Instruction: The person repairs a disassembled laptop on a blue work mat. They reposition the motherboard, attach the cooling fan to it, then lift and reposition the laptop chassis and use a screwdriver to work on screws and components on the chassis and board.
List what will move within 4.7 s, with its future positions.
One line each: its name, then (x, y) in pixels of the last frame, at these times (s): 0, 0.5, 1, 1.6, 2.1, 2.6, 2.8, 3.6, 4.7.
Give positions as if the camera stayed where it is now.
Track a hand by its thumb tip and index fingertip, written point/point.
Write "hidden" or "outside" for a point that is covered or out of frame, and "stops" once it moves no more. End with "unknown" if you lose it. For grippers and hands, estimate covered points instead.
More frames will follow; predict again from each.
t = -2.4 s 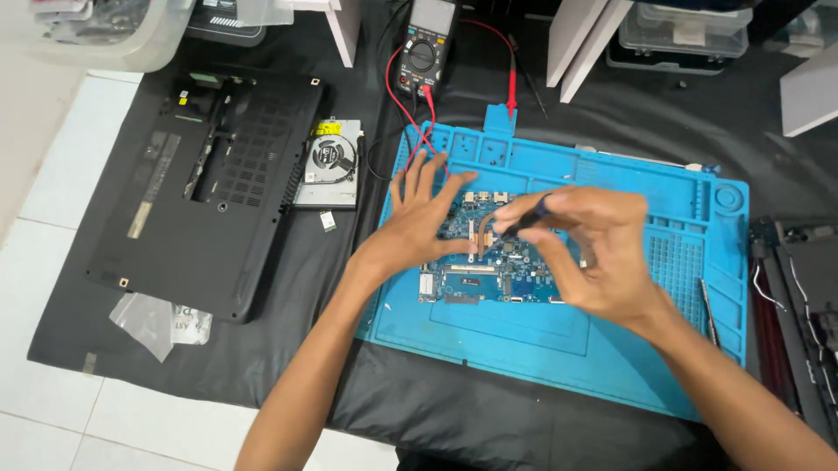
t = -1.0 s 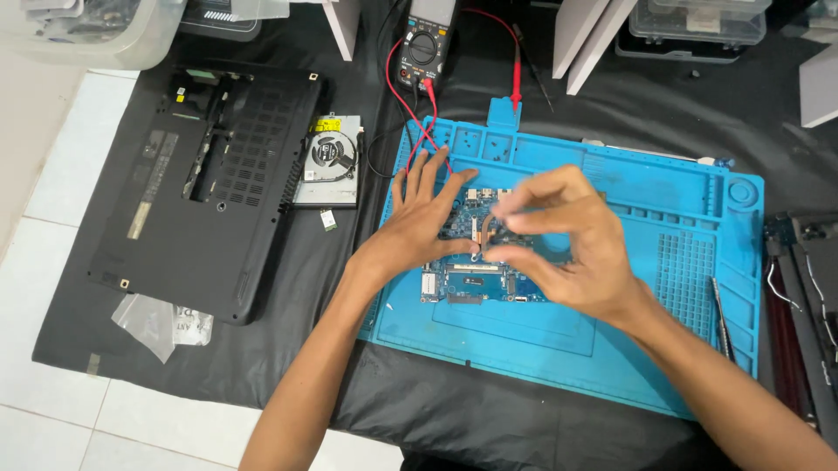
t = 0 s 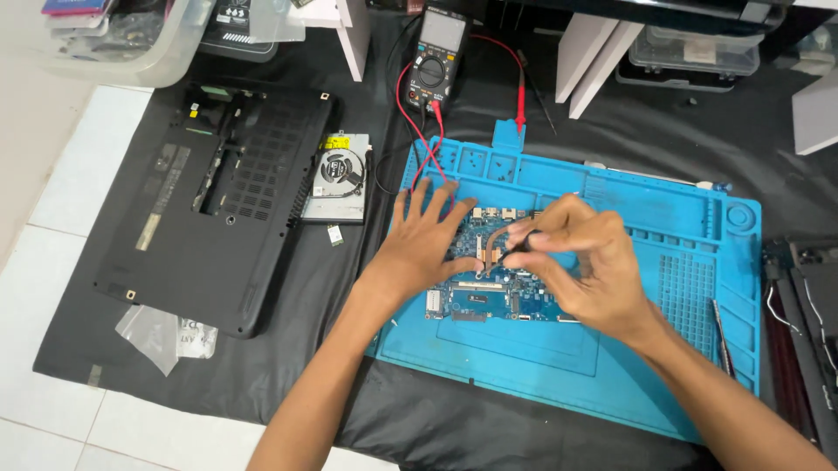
black screwdriver with blue cap: (517, 250) (620, 138) (614, 130) (626, 122) (613, 144) (612, 152) (610, 152) (550, 207) (553, 228)
left hand: (478, 270)/(472, 202) (481, 250)/(464, 191) (468, 162)/(474, 150) (478, 178)/(473, 170) (458, 178)/(465, 174) (466, 185)/(474, 184) (471, 189)/(477, 189) (501, 255)/(496, 202) (502, 258)/(494, 200)
right hand: (517, 261)/(527, 239) (634, 131)/(670, 94) (623, 122)/(645, 104) (641, 116)/(669, 91) (641, 140)/(685, 125) (639, 149)/(690, 127) (637, 143)/(684, 132) (554, 218)/(573, 175) (544, 256)/(571, 216)

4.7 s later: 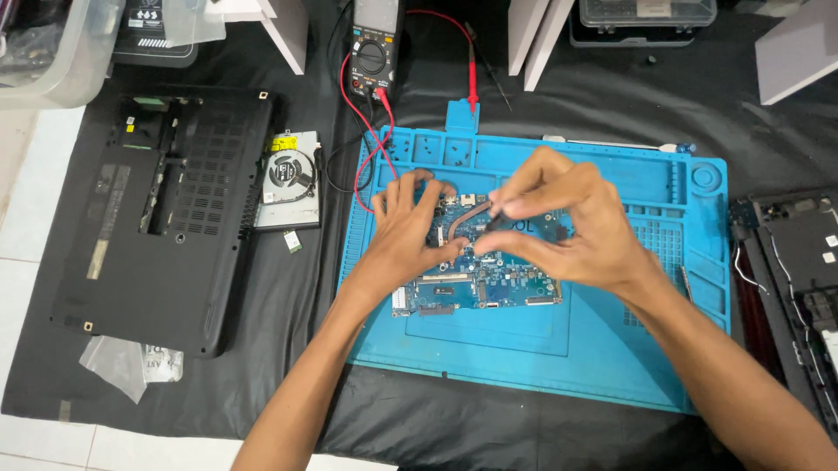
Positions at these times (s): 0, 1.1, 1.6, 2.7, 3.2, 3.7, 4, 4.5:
black screwdriver with blue cap: (495, 222) (500, 214) (504, 207) (593, 169) (590, 151) (559, 173) (546, 180) (550, 188)
left hand: (464, 251)/(449, 192) (464, 249)/(450, 191) (465, 250)/(449, 192) (424, 201)/(418, 195) (394, 189)/(384, 189) (429, 205)/(420, 192) (438, 215)/(427, 204) (435, 214)/(423, 210)
right hand: (492, 252)/(509, 209) (491, 238)/(506, 202) (507, 215)/(526, 190) (560, 138)/(558, 109) (562, 144)/(559, 111) (517, 199)/(518, 185) (507, 224)/(506, 202) (500, 225)/(501, 212)

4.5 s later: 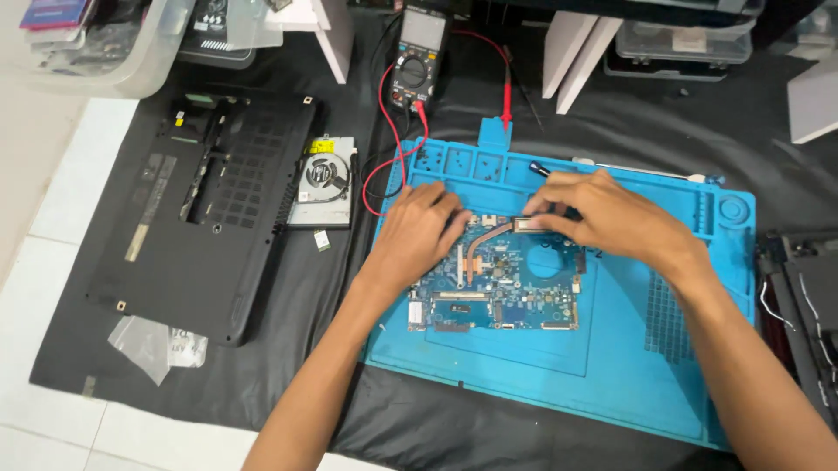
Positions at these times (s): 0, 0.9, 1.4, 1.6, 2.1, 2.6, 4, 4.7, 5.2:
black screwdriver with blue cap: (581, 198) (566, 188) (600, 185) stops
laptop cooling fan: (323, 175) (332, 180) (337, 182) (325, 174) (321, 161) (327, 137) (548, 254) stops
left hand: (467, 216)/(454, 211) (332, 184)/(337, 152) (319, 217)/(349, 159) (324, 209)/(337, 149) (313, 184)/(324, 133) (339, 155)/(330, 113) (545, 295)/(537, 220) (542, 285)/(545, 229) (549, 292)/(538, 240)
right hand: (529, 231)/(530, 218) (526, 197)/(517, 185) (565, 183)/(555, 170) (563, 184)/(553, 172) (558, 192)/(547, 180) (579, 195)/(564, 183) (579, 240)/(567, 218) (600, 253)/(583, 235) (596, 191)/(596, 169)

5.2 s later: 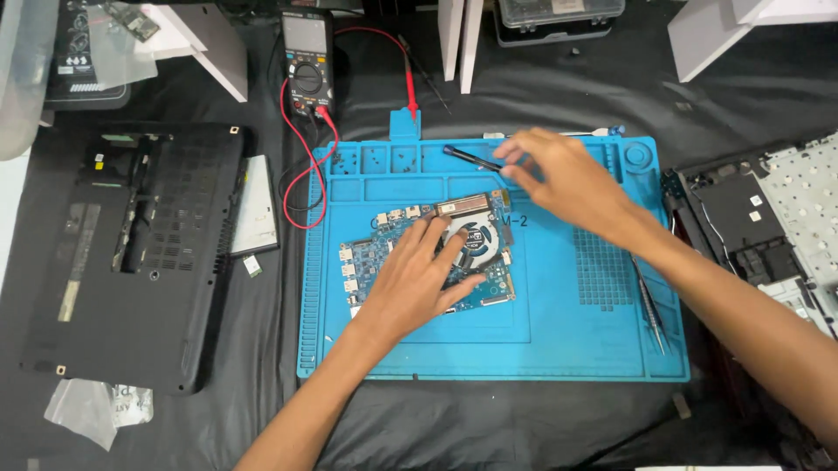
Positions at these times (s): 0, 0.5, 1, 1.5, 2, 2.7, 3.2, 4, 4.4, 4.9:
black screwdriver with blue cap: (508, 171) (504, 169) (454, 115) (415, 136) (421, 130) (423, 126) (422, 127) (420, 137) (461, 142) (526, 185)
left hand: (479, 281)/(460, 232) (472, 270)/(454, 240) (349, 190)/(347, 166) (357, 190)/(357, 162) (360, 191)/(357, 163) (365, 194)/(353, 171) (357, 189)/(353, 183) (368, 202)/(364, 199) (424, 229)/(392, 178) (468, 292)/(478, 262)
right hand: (505, 174)/(500, 154) (487, 167)/(480, 156) (443, 128)/(454, 97) (426, 136)/(434, 111) (436, 126)/(446, 102) (442, 115)/(453, 90) (440, 116)/(452, 90) (429, 136)/(444, 101) (473, 140)/(529, 59) (534, 182)/(581, 139)

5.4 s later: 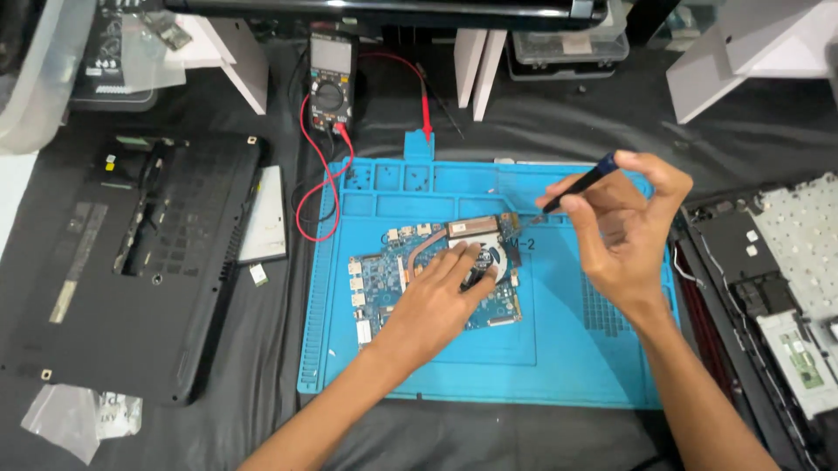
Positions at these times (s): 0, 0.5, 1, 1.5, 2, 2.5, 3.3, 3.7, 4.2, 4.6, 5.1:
black screwdriver with blue cap: (555, 203) (548, 207) (534, 202) (542, 199) (541, 210) (539, 208) (549, 202) (542, 202) (539, 198) (543, 181) (518, 190)
left hand: (467, 297)/(490, 268) (471, 295)/(490, 270) (482, 300)/(494, 273) (483, 302)/(495, 273) (483, 301)/(492, 273) (460, 274)/(464, 258) (366, 190)/(375, 174) (386, 181)/(386, 175) (390, 181)/(387, 172) (404, 227)/(397, 221) (431, 244)/(424, 237)
right hand: (565, 201)/(621, 165) (548, 209)/(601, 174) (532, 206)/(567, 165) (554, 189)/(584, 163) (544, 210)/(589, 184) (548, 205)/(585, 179) (561, 192)/(599, 156) (554, 195)/(590, 155) (546, 195)/(584, 156) (560, 173)/(616, 118) (552, 176)/(563, 157)

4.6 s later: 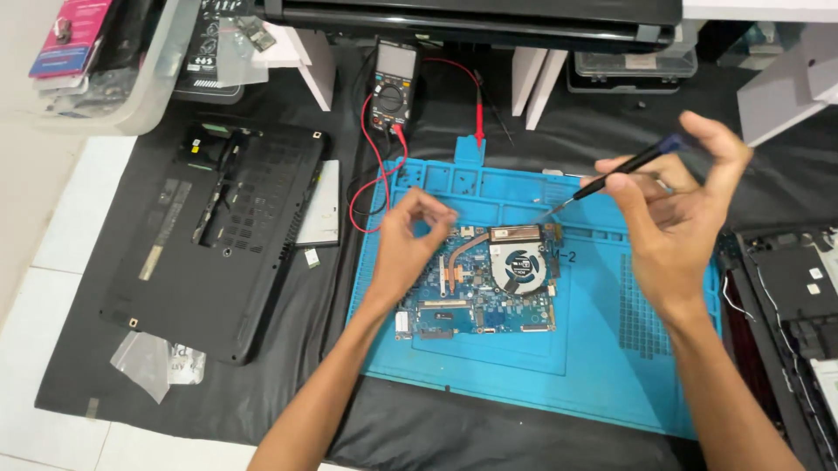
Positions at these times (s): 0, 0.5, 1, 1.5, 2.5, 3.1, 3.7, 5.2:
black screwdriver with blue cap: (596, 184) (570, 193) (569, 193) (548, 225) (526, 253) (526, 249) (594, 201) (644, 222)
left hand: (451, 221)/(445, 216) (476, 240)/(470, 233) (474, 236)/(471, 233) (491, 242)/(481, 201) (502, 270)/(488, 209) (502, 271)/(491, 214) (502, 264)/(503, 221) (534, 297)/(557, 274)
right hand: (614, 177)/(682, 123) (607, 180)/(621, 161) (603, 181)/(617, 161) (558, 227)/(603, 187) (530, 260)/(550, 238) (533, 259)/(549, 243) (582, 204)/(604, 171) (599, 299)/(580, 276)

